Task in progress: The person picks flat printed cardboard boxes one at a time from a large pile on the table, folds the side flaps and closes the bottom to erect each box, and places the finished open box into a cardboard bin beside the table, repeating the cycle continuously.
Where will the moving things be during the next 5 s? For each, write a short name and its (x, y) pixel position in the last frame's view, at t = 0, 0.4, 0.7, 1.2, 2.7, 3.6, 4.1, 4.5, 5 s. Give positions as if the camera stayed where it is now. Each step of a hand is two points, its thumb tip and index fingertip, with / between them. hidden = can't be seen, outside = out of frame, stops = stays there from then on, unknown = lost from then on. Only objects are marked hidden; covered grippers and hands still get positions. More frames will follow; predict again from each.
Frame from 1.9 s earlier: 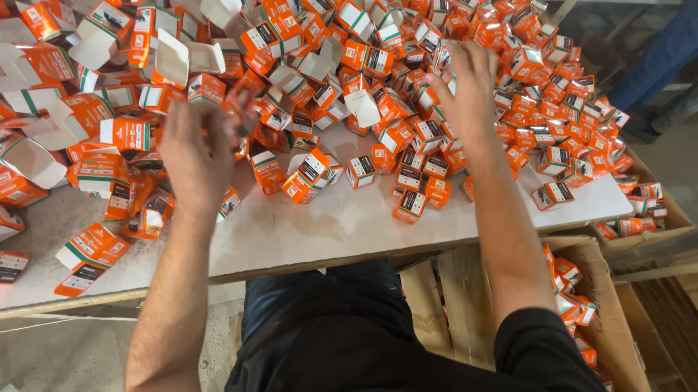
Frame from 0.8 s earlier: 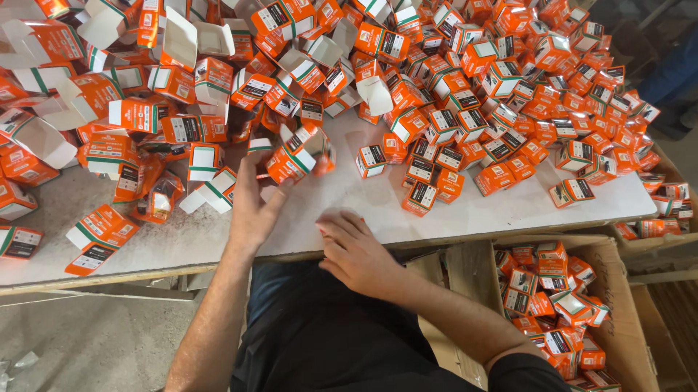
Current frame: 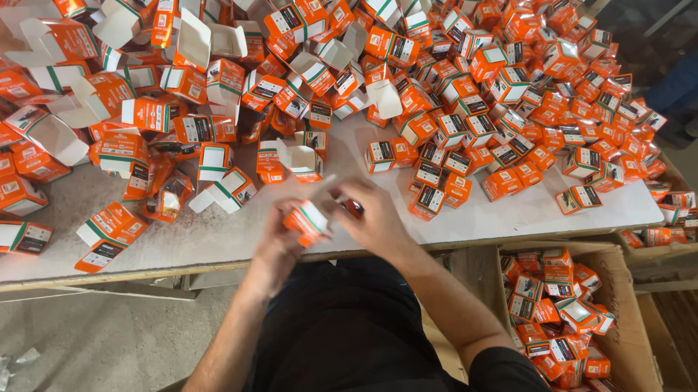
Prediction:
orange printed carton: (309, 221) (336, 222) (338, 223) (341, 213) (335, 214) (344, 224) (353, 224) (419, 173) (422, 188)
orange wrapped part: (351, 205) (369, 222) (356, 208) (382, 214) (344, 220) hidden hidden hidden hidden
orange wrapped part: (169, 196) (169, 196) (169, 196) (169, 196) (169, 196) (169, 196) (169, 196) (176, 188) (174, 173)
left hand: (299, 234)/(301, 202) (325, 246)/(328, 230) (347, 250)/(329, 228) (343, 239)/(334, 200) (339, 240)/(336, 224) (340, 240)/(323, 211) (336, 248)/(340, 235) (181, 216)/(184, 192) (175, 191)/(171, 189)
right hand: (330, 209)/(331, 188) (355, 215)/(358, 208) (348, 212)/(356, 202) (375, 229)/(388, 206) (346, 237)/(343, 199) (348, 236)/(340, 215) (357, 245)/(353, 227) (404, 191)/(416, 172) (385, 228)/(390, 207)

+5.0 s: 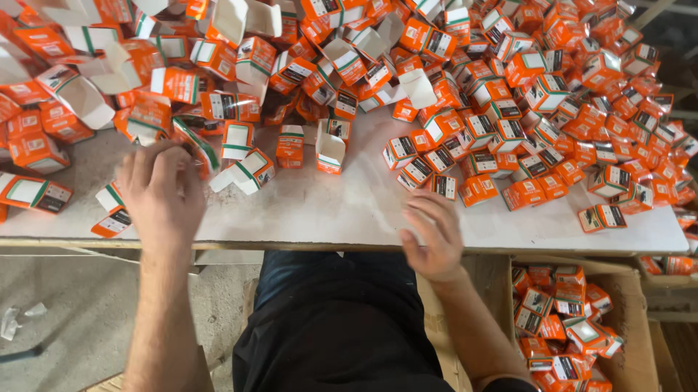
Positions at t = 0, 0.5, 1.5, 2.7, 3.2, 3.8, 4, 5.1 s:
orange printed carton: (330, 151) (325, 158) (360, 206) (360, 205) (362, 205) (366, 213) (366, 215) (480, 73)
orange wrapped part: (194, 148) (401, 226) (389, 214) (361, 212) hidden hidden hidden hidden
left hand: (193, 167)/(189, 164) (324, 188)/(313, 159) (354, 229)/(347, 207) (355, 237)/(353, 206) (354, 231)/(359, 201) (358, 235)/(354, 216) (358, 235)/(349, 216) (350, 234)/(348, 218)
right hand: (397, 226)/(405, 205) (382, 213)/(387, 206) (376, 219)/(383, 190) (366, 230)/(365, 205) (361, 231)/(364, 199) (375, 221)/(380, 192) (372, 235)/(368, 212) (460, 92)/(475, 73)

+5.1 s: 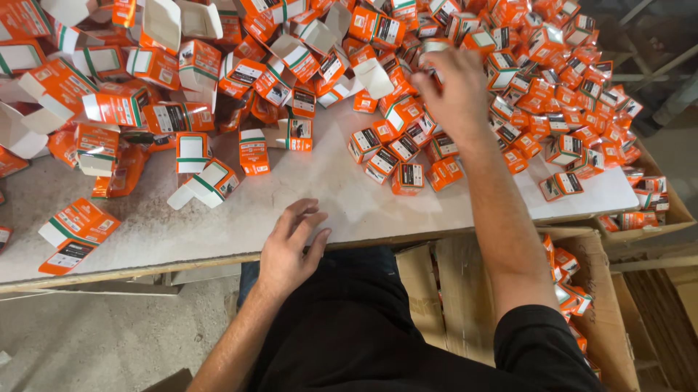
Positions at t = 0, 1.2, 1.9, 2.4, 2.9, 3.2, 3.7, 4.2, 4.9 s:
orange printed carton: hidden (258, 205) (274, 198) (287, 203) (329, 212) (323, 212) (322, 202) stops
orange wrapped part: hidden hidden (328, 199) (335, 198) (358, 202) (364, 202) (374, 203) (327, 212) (327, 207)
orange printed carton: (253, 152) (253, 152) (251, 171) stops
left hand: (327, 232)/(323, 216) (280, 220)/(232, 181) (297, 215)/(269, 184) (305, 224)/(278, 197) (317, 240)/(316, 218) (314, 236)/(304, 225) (325, 225)/(315, 185) (322, 226)/(316, 194) (330, 229)/(313, 198)
right hand: (418, 78)/(429, 57) (247, 118)/(242, 112) (334, 206)/(329, 178) (338, 209)/(334, 183) (342, 198)/(346, 190) (340, 199)/(341, 197) (367, 216)/(376, 179) (322, 227)/(319, 197) (334, 222)/(330, 197)

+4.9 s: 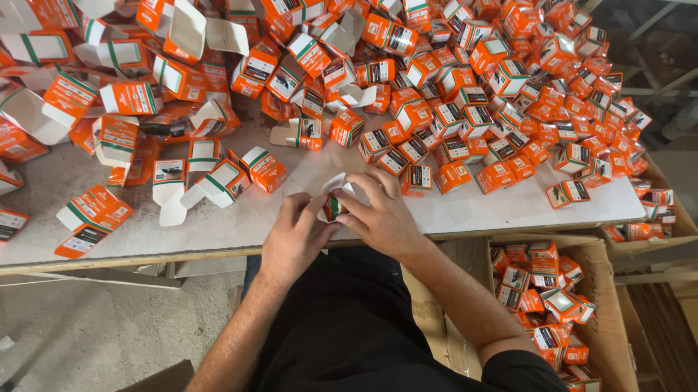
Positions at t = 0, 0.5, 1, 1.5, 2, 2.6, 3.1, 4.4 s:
orange printed carton: (334, 203) (332, 204) (334, 214) (337, 220) (337, 219) (354, 181) hidden hidden
orange printed carton: hidden hidden hidden hidden hidden hidden (232, 56) (331, 218)
left hand: (335, 228)/(320, 196) (333, 228)/(326, 208) (333, 233)/(318, 220) (328, 235)/(316, 215) (335, 237)/(328, 218) (301, 198)/(302, 179) (276, 102)/(276, 91) (316, 208)/(315, 197)
right hand: (339, 221)/(337, 197) (341, 229)/(339, 198) (346, 228)/(336, 203) (336, 236)/(337, 209) (339, 225)/(338, 207) (362, 192)/(348, 183) (424, 129)/(425, 114) (339, 213)/(346, 192)

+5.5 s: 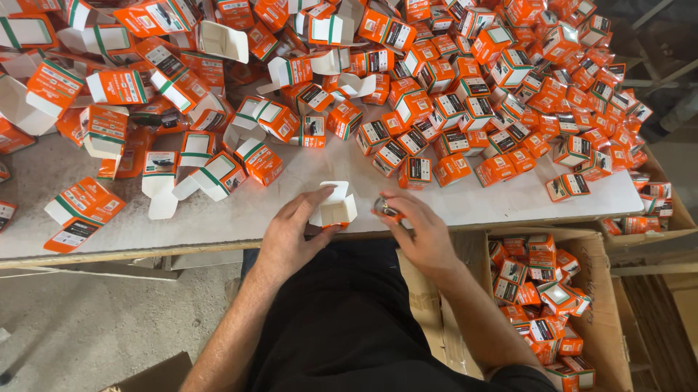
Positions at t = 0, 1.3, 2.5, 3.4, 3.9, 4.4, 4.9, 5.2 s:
orange printed carton: (334, 208) (348, 207) (337, 219) (336, 213) (462, 45) hidden hidden hidden
orange printed carton: (278, 121) (278, 121) (278, 121) (278, 121) (278, 121) (277, 120) (276, 120) (289, 157)
orange wrapped part: (387, 210) (347, 210) hidden hidden hidden hidden hidden hidden
orange wrapped part: hidden hidden hidden hidden hidden (338, 145) (349, 183) (355, 201)
left hand: (337, 230)/(331, 188) (341, 236)/(339, 211) (334, 235)/(318, 203) (329, 234)/(326, 224) (241, 77)/(242, 76) (316, 147)/(321, 138) (273, 120)/(291, 101) (287, 186)/(277, 149)
right hand: (382, 219)/(388, 197) (355, 227)/(361, 201) (347, 242)/(334, 215) (338, 234)/(332, 213) (468, 58)/(475, 35) (338, 199)/(353, 156) (336, 203)/(342, 197) (353, 215)/(336, 202)

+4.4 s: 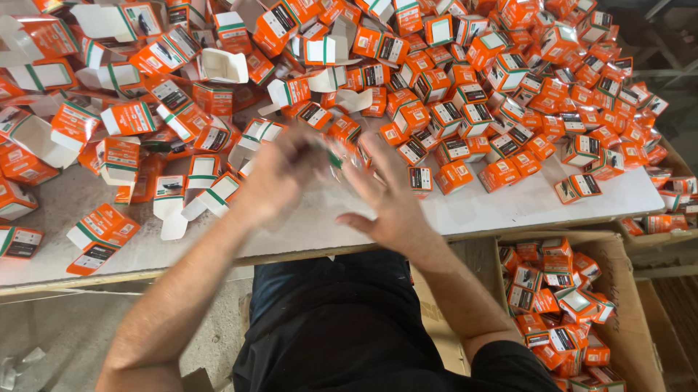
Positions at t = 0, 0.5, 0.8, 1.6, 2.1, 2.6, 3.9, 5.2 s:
orange printed carton: (280, 137) (280, 137) (294, 173) (335, 223) (342, 213) (336, 217) (344, 206) (343, 221)
orange wrapped part: (341, 158) (355, 194) (363, 212) hidden hidden (340, 216) hidden hidden
left hand: (320, 162)/(325, 152) (279, 137)/(295, 118) (294, 200)/(282, 165) (319, 240)/(318, 227) (343, 235)/(334, 203) (344, 239)/(330, 194) (345, 236)/(345, 213) (342, 242)/(335, 225)
right hand: (344, 211)/(355, 168) (344, 214)/(350, 209) (362, 225)/(344, 213) (351, 207)/(346, 194) (388, 215)/(382, 182) (342, 199)/(344, 191) (353, 227)/(349, 201) (348, 239)/(339, 219)

